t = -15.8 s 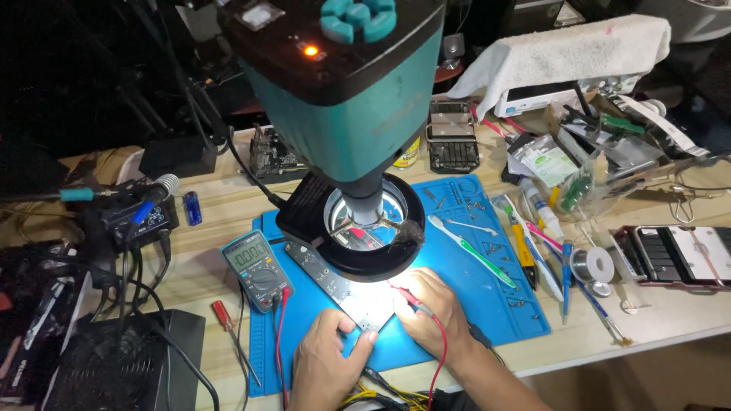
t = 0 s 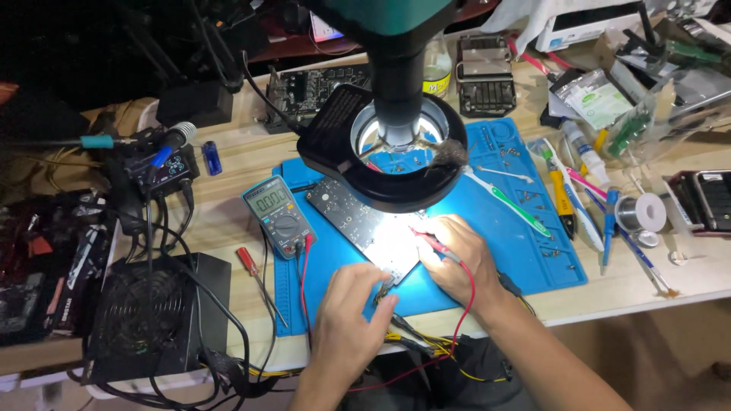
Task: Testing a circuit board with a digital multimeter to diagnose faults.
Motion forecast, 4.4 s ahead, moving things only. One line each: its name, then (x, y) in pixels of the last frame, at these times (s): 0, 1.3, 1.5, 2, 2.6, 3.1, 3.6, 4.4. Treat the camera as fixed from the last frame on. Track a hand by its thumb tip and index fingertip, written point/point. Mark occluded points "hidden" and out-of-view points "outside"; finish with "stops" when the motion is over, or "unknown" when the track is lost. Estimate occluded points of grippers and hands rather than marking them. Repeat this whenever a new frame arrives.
right hand: (423, 239)/(421, 235) (424, 237)/(427, 238) (425, 236)/(430, 242) (430, 234)/(444, 251) (429, 235)/(442, 251) (424, 234)/(421, 232) stops

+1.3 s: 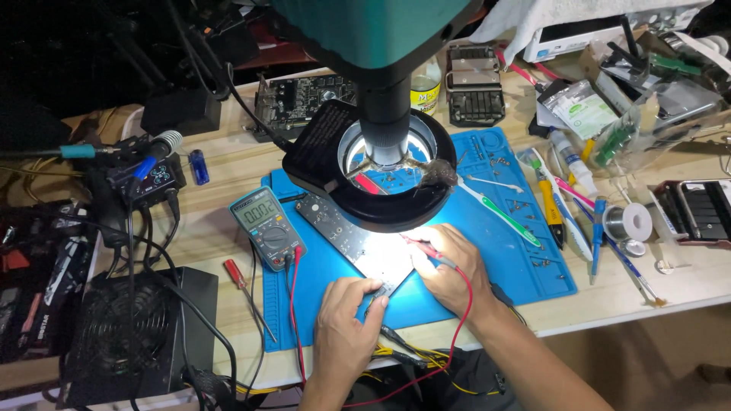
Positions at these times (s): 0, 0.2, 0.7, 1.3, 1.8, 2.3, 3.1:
right hand: (414, 247)/(417, 248) (414, 246)/(419, 252) (420, 244)/(434, 261) (418, 245)/(432, 261) (413, 244)/(411, 243) stops

